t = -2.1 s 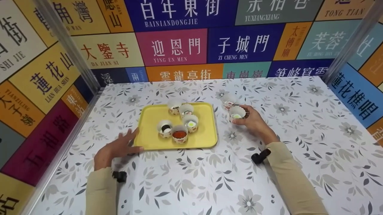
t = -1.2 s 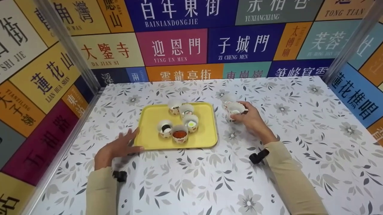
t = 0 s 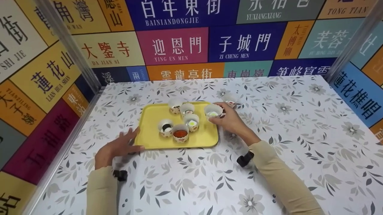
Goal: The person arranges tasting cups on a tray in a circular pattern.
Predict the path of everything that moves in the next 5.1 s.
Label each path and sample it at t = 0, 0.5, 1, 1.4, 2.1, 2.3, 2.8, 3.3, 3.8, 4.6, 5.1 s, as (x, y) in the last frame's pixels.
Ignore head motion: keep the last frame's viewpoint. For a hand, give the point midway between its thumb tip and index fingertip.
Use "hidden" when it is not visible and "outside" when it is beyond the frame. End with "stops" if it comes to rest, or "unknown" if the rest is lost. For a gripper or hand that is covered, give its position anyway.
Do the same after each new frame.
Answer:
small patterned white cup with pale green food: (213, 113) (192, 109) (172, 108) (165, 106) (161, 108) (160, 110) (159, 116) stops
right hand: (215, 109) (194, 103) (174, 103) (168, 101) (165, 104) (164, 106) (164, 111) (165, 109) (167, 98) (200, 92) (222, 93)

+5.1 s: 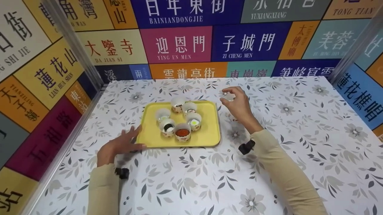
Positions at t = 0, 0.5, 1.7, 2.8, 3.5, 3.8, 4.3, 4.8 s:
small patterned white cup with red food: (229, 99) (229, 99) (233, 100) (231, 100) (227, 98) (222, 98) (211, 99) (197, 93)
right hand: (225, 92) (235, 92) (237, 94) (236, 94) (231, 93) (225, 92) (214, 94) (200, 88)

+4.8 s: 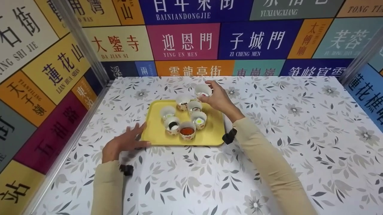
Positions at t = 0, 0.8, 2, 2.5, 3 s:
small patterned white cup with red food: (203, 92) (187, 90) (167, 94) (167, 100) (167, 103)
right hand: (206, 86) (189, 85) (170, 90) (171, 96) (174, 102)

